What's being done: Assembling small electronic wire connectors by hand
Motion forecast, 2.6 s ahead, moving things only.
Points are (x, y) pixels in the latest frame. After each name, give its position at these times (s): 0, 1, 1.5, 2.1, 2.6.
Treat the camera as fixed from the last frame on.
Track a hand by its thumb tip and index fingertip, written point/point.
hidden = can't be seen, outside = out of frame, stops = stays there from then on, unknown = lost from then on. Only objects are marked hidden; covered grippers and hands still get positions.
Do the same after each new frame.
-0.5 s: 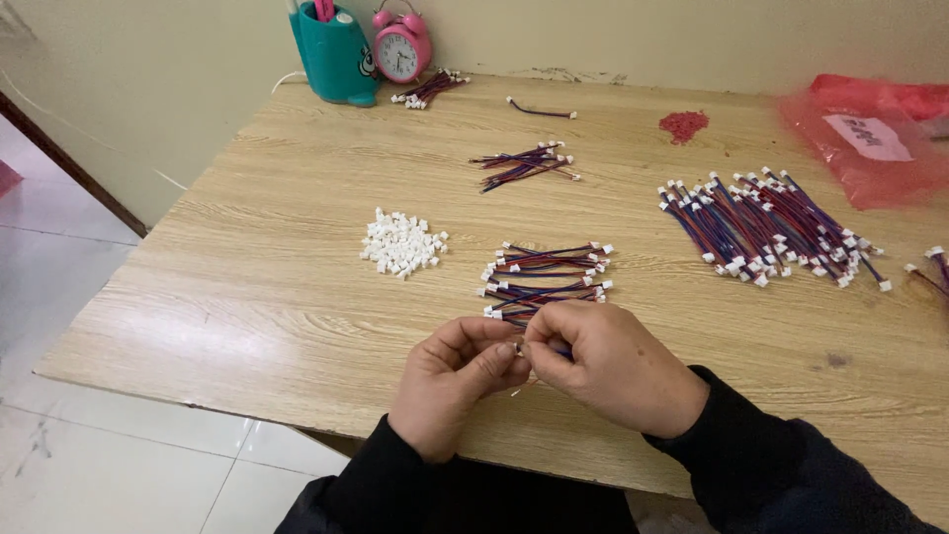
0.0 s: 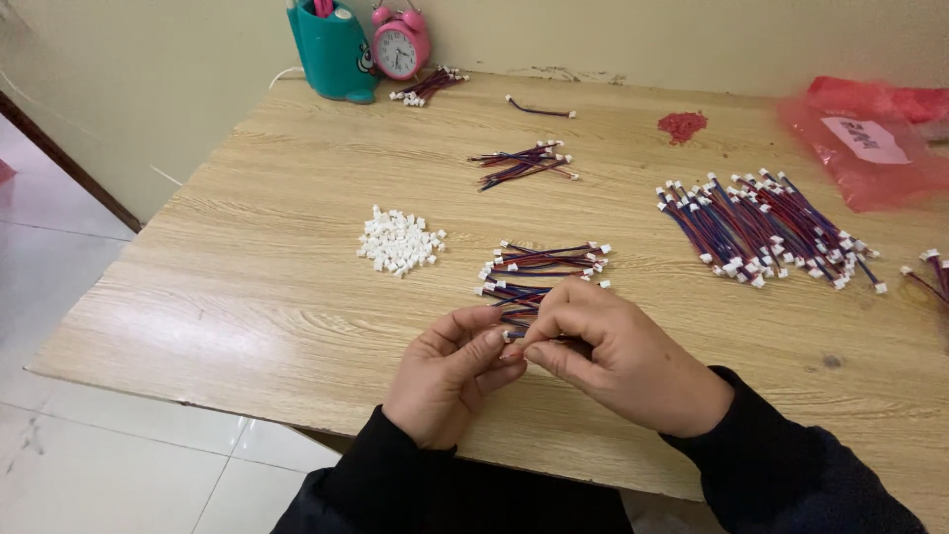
red and blue wire with white connectors: (537, 340) (534, 340) (532, 324) (548, 285) hidden
red and blue wire with one white connector: hidden hidden hidden (537, 168) (558, 192)
left hand: (497, 338)/(495, 317) (500, 345)/(500, 321) (504, 327)/(506, 313) (508, 308)/(511, 293) (502, 262)/(501, 224)
right hand: (530, 348)/(526, 355) (541, 338)/(551, 345) (530, 330)/(538, 333) (563, 174)/(568, 182) (587, 208)/(591, 218)

